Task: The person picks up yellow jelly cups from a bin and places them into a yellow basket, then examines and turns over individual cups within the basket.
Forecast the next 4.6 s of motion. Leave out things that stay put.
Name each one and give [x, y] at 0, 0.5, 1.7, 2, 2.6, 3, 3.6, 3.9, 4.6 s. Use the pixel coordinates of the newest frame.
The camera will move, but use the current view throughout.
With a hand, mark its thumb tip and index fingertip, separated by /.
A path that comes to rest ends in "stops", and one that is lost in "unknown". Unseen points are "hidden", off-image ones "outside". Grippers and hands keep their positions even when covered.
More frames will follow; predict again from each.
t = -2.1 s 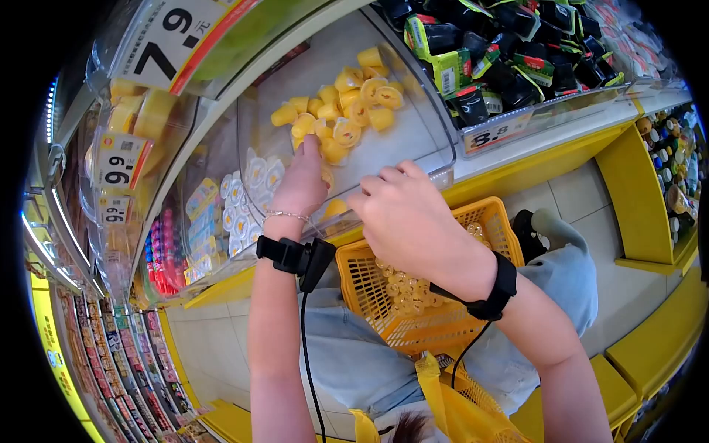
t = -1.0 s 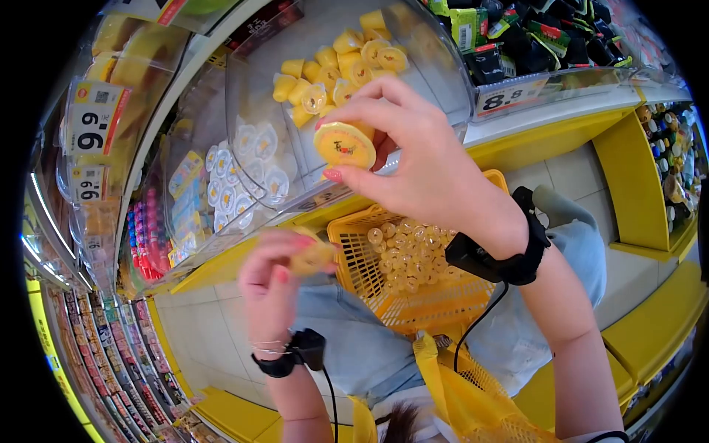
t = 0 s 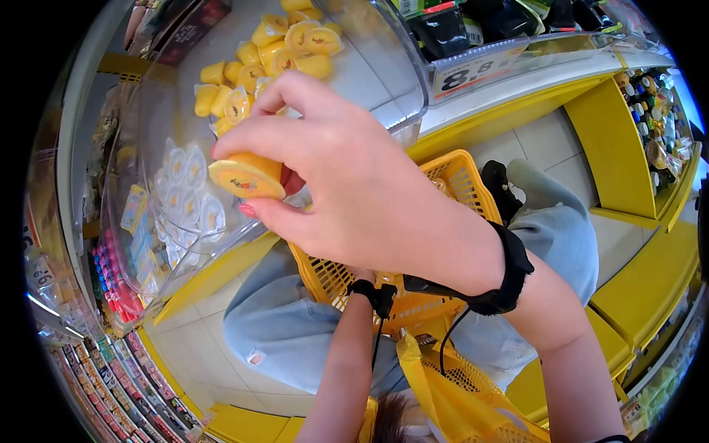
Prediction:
yellow jelly cup: [248, 176] [250, 167] [252, 160] [253, 156] [251, 160] [252, 160] [252, 161] [253, 160] [351, 292]
left hand: [361, 243]/[363, 245] [365, 242]/[368, 249] [366, 242]/[364, 245] [367, 242]/[363, 244] [367, 242]/[362, 242] [368, 243]/[360, 242] [369, 244]/[357, 240] [359, 237]/[346, 233] [325, 227]/[335, 213]
right hand: [263, 206]/[242, 165] [269, 184]/[265, 161] [272, 173]/[275, 157] [277, 177]/[280, 162] [275, 175]/[272, 159] [276, 175]/[271, 159] [275, 176]/[270, 160] [268, 177]/[255, 155] [355, 304]/[331, 291]

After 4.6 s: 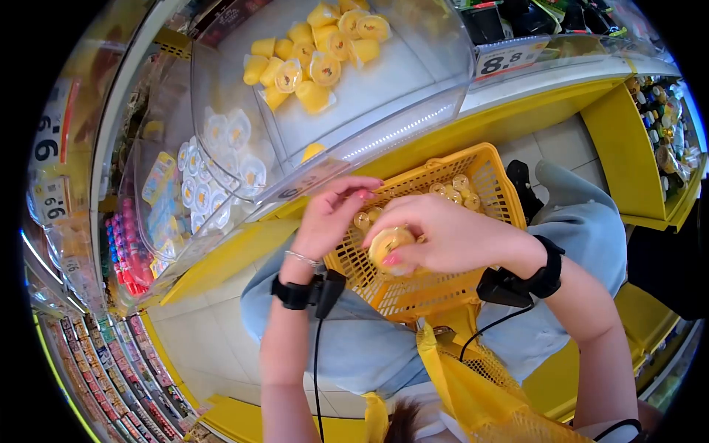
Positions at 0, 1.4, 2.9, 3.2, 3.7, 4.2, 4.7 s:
yellow jelly cup: [315, 97] [315, 97] [315, 97] [318, 99] [283, 130] [399, 222] [393, 209]
left hand: [365, 194]/[376, 182] [309, 208]/[305, 207] [331, 209]/[317, 209] [332, 207]/[317, 207] [332, 210]/[317, 209] [365, 238]/[368, 220] [375, 217]/[364, 221]
right hand: [395, 262]/[372, 248] [388, 218]/[390, 211] [277, 94]/[277, 79] [307, 114]/[301, 100] [273, 160]/[240, 155] [390, 219]/[380, 219] [384, 190]/[373, 195]

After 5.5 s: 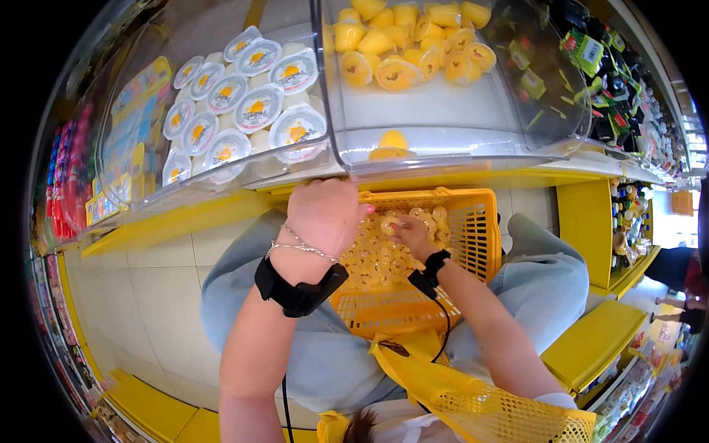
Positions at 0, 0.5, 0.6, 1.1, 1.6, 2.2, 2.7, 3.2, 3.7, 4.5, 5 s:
yellow jelly cup: [397, 73] [397, 73] [397, 73] [397, 73] [397, 73] [397, 73] [397, 73] [397, 73] [397, 73] [397, 73] [414, 118]
right hand: [393, 226]/[393, 218] [395, 226]/[394, 225] [394, 227]/[394, 228] [385, 242]/[386, 238] [380, 244]/[378, 239] [383, 242]/[380, 233] [380, 240]/[375, 226] [379, 242]/[373, 223] [384, 219]/[380, 220] [402, 73]/[389, 48] [431, 125]/[405, 110]

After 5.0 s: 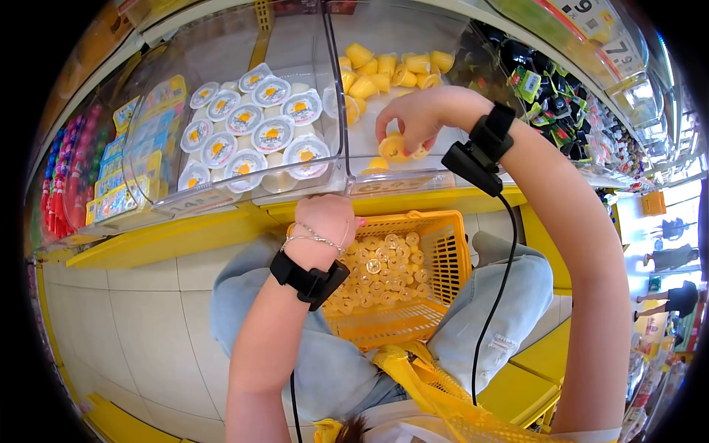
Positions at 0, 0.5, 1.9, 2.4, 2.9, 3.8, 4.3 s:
yellow jelly cup: [393, 147] [477, 177] [395, 241] [362, 240] hidden hidden hidden
yellow jelly cup: [418, 151] [462, 159] [416, 227] [407, 233] [381, 245] [364, 244] hidden
left hand: [364, 222]/[338, 216] [364, 233]/[343, 223] [401, 251]/[401, 227] [356, 251]/[356, 233] [344, 243]/[346, 231] [345, 223]/[351, 210] [348, 233]/[344, 222]
right hand: [407, 152]/[386, 141] [479, 200]/[471, 150] [420, 233]/[405, 217] [395, 242]/[391, 232] [375, 247]/[372, 242] [361, 244]/[365, 242] [373, 245]/[376, 243]

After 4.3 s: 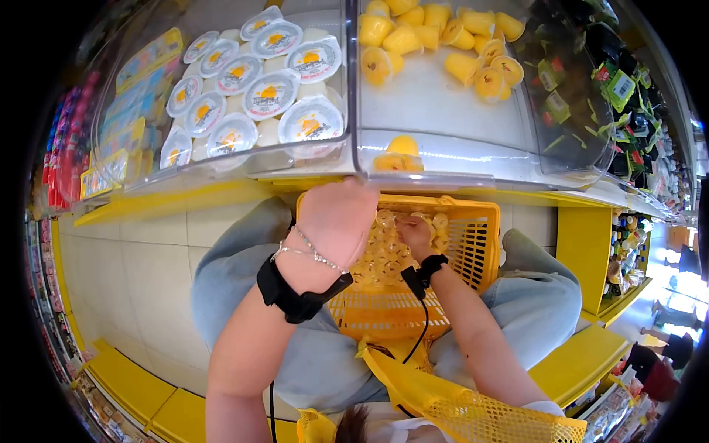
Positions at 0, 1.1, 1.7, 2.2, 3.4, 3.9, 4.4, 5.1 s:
yellow jelly cup: hidden [425, 260] [436, 250] [438, 248] [409, 226] hidden hidden hidden
left hand: [361, 225]/[359, 211] [411, 277]/[435, 247] [433, 272]/[414, 255] [426, 237]/[409, 236] [403, 216]/[390, 210] [396, 214]/[385, 208] [394, 214]/[382, 209] [393, 218]/[382, 213]
right hand: [396, 222]/[399, 220] [444, 260]/[427, 228] [448, 247]/[426, 232] [452, 236]/[434, 229] [417, 227]/[416, 225] [406, 225]/[407, 223] [399, 229]/[404, 217] [453, 206]/[451, 209]

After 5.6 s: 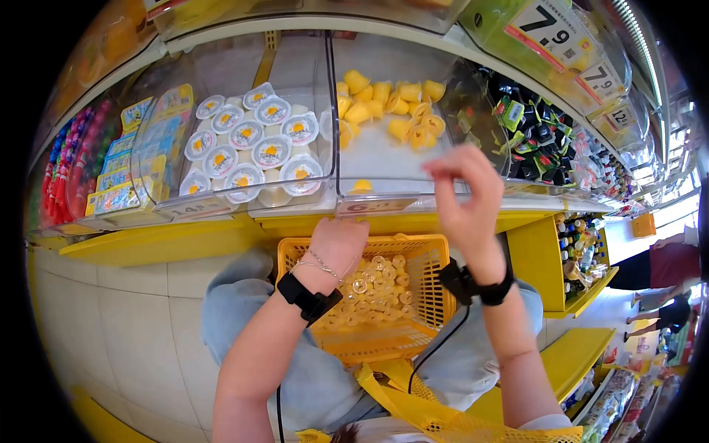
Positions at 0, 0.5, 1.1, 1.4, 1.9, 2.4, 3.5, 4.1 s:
yellow jelly cup: [399, 130] [399, 130] [409, 144] [440, 152] [400, 257] [390, 252] [389, 250] [392, 256]
yellow jelly cup: [421, 137] [422, 147] [423, 159] [443, 180] [406, 278] [394, 267] [401, 264] [404, 274]
left hand: [364, 245]/[354, 239] [364, 244]/[352, 240] [364, 246]/[352, 238] [363, 247]/[352, 239] [386, 267]/[400, 230] [391, 265]/[405, 242] [389, 256]/[403, 235] [400, 248]/[403, 244]
right hand: [439, 177]/[432, 169] [387, 145]/[392, 115] [411, 159]/[404, 140] [444, 174]/[422, 144] [412, 266]/[396, 253] [404, 251]/[390, 246] [406, 267]/[394, 247] [401, 270]/[389, 253]

